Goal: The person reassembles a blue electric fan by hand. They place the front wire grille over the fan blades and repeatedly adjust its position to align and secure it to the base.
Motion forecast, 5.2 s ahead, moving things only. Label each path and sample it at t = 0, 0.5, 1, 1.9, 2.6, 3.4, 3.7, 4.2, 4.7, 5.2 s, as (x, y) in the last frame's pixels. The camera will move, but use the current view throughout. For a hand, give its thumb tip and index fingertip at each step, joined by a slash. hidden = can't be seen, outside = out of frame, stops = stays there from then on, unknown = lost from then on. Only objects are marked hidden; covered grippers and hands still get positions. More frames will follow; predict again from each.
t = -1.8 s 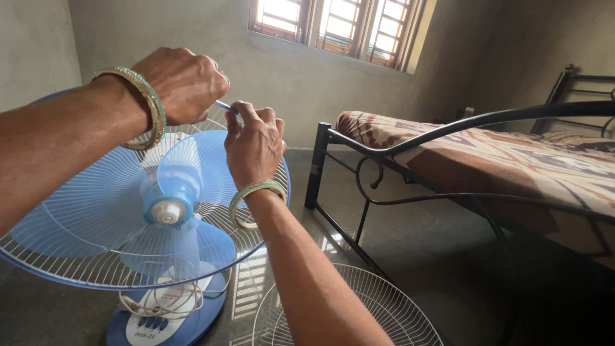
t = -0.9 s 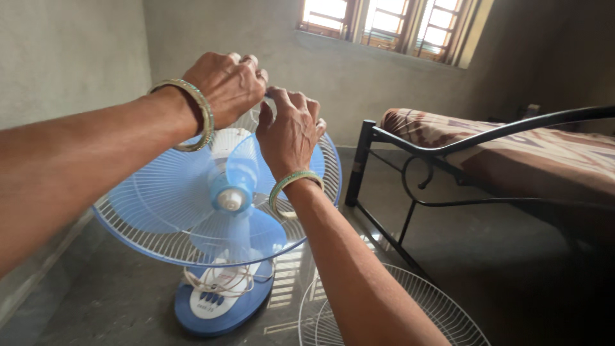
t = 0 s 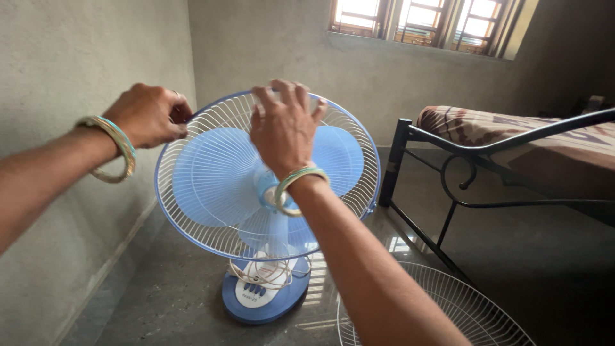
left hand: (184, 132)/(186, 120) (194, 137)/(186, 124) (181, 147)/(181, 127) (167, 162)/(166, 140) (158, 193)/(153, 191) (154, 193)/(149, 189) (157, 168)/(153, 166) (164, 214)/(162, 214) (193, 232)/(193, 236) (198, 230)/(197, 238)
right hand: (257, 110)/(256, 91) (201, 128)/(203, 109) (205, 124)/(206, 107) (203, 120)/(206, 107) (211, 130)/(200, 108) (194, 182)/(167, 160) (180, 187)/(192, 192) (193, 203)/(185, 196) (211, 242)/(206, 238) (236, 256)/(239, 257)

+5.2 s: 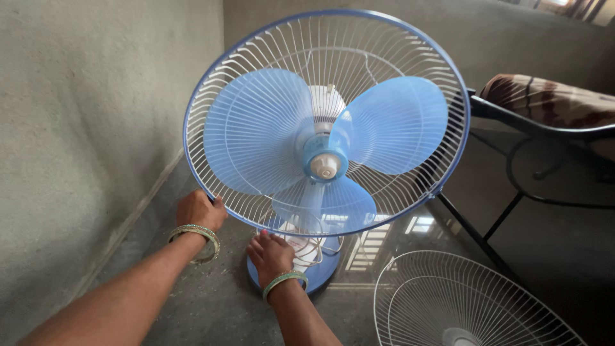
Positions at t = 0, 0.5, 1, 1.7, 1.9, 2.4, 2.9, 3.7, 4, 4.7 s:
white power cord with plug: (307, 252) (307, 252) (307, 252) (307, 252) (307, 252) (307, 252) (311, 248) (299, 234) (295, 236) (277, 230)
left hand: (223, 198)/(220, 207) (223, 199)/(217, 206) (240, 216)/(234, 219) (246, 217)/(247, 221) (257, 222)/(258, 227) (261, 222)/(265, 227) (307, 267)/(305, 259) (299, 257)/(287, 247) (294, 253)/(278, 246) (289, 257)/(276, 237)
right hand: (263, 233)/(265, 233) (264, 222)/(260, 220) (264, 225)/(261, 226) (289, 231)/(292, 230) (291, 230)/(291, 231) (315, 227)/(317, 227) (338, 240)/(337, 237) (310, 243)/(304, 233) (319, 250)/(314, 237) (294, 254)/(289, 229)

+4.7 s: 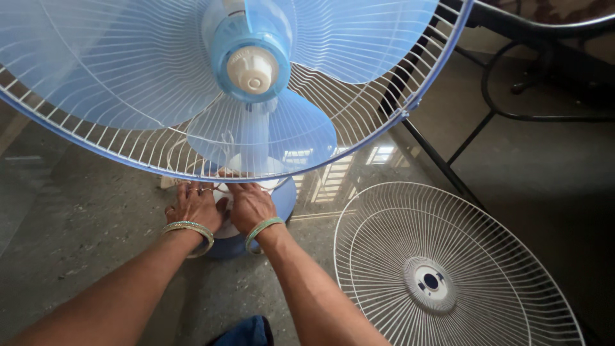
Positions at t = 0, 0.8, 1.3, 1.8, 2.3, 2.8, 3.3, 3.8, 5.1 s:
white power cord with plug: (200, 171) (173, 187) stops
left hand: (226, 202)/(210, 178) (249, 215)/(225, 179) (248, 184)/(245, 182) (282, 137)/(268, 137) (347, 32)/outside outside outside outside (413, 219)/(424, 178)
right hand: (230, 199)/(222, 168) (256, 204)/(255, 182) (255, 185)/(264, 186) (301, 131)/(300, 118) (368, 46)/outside outside outside (468, 7)/outside (479, 236)/(483, 205)

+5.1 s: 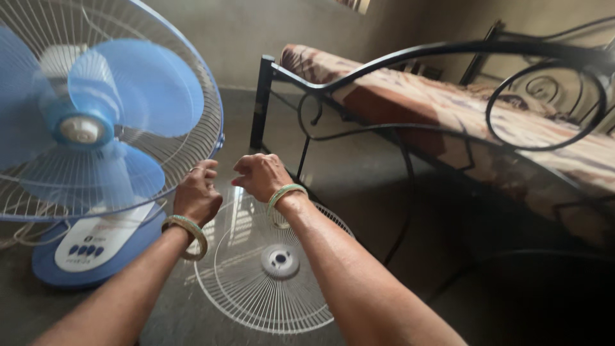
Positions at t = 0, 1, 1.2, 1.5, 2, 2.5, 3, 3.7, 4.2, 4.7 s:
white wire front fan grille with blue centre badge: (275, 263) (275, 263) (275, 263) (287, 252) (271, 227) (250, 219) (212, 218) (205, 215) (175, 177) (212, 124)
left hand: (209, 185)/(213, 163) (222, 278)/(222, 269) (216, 306)/(218, 290) (221, 282)/(222, 282) (239, 224)/(236, 222) (233, 143)/(233, 149) (172, 119)/(176, 131) (201, 97)/(202, 110) (160, 29)/(149, 54) outside
right hand: (234, 182)/(237, 167) (245, 266)/(239, 252) (245, 270)/(242, 257) (243, 271)/(242, 259) (236, 194)/(244, 188) (240, 119)/(252, 128) (235, 107)/(254, 124) (223, 92)/(240, 115) (244, 34)/(260, 74) outside

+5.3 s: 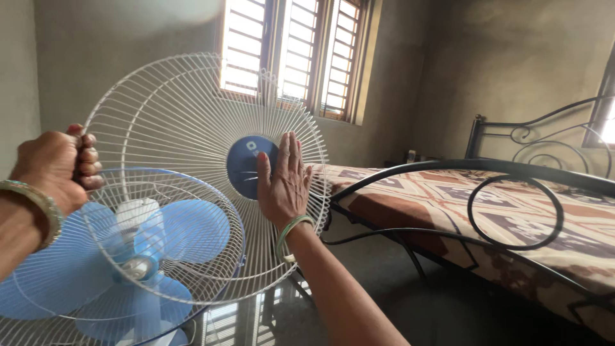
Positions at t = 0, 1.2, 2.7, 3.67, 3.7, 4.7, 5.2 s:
white wire front fan grille with blue centre badge: (211, 173) (131, 126) (94, 276) (98, 287) (99, 288) (130, 280) (129, 277)
left hand: (80, 145)/(80, 134) outside (50, 138)/(45, 163) (101, 165)/(64, 200) (102, 165)/(66, 199) (180, 165)/(142, 153) (204, 201)/(175, 155)
right hand: (261, 156)/(289, 134) (182, 145)/(206, 134) (188, 151)/(193, 132) (231, 206)/(240, 196) (234, 208)/(242, 199) (259, 287)/(246, 302) (249, 290)/(236, 305)

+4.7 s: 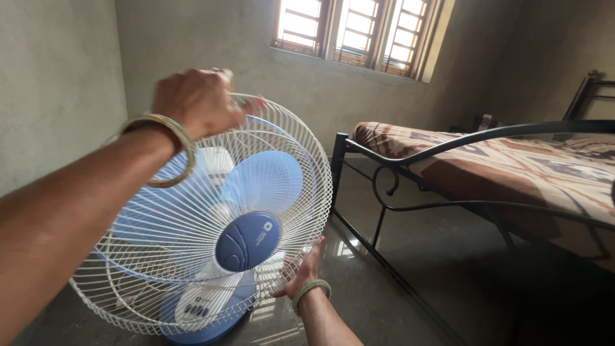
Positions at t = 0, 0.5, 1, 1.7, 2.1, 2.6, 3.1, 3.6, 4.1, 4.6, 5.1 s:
white wire front fan grille with blue centre badge: (213, 219) (212, 217) (207, 216) (199, 223) (187, 223) (184, 209) (192, 206) (205, 204) stops
left hand: (263, 106)/(223, 93) (284, 146)/(253, 97) (280, 139)/(256, 100) (270, 145)/(250, 110) (282, 154)/(255, 124) (289, 153)/(257, 132) (293, 157)/(266, 133) (302, 162)/(276, 137) (301, 162)/(277, 134) (299, 162)/(272, 133) (301, 157)/(279, 131)
right hand: (326, 239)/(309, 251) (316, 241)/(300, 254) (309, 243)/(293, 256) (302, 245)/(293, 257) (295, 251)/(283, 265) (288, 245)/(279, 258) (289, 239)/(281, 252) (296, 238)/(290, 248) (291, 235)/(289, 246) (296, 235)/(286, 242) (296, 237)/(283, 241)

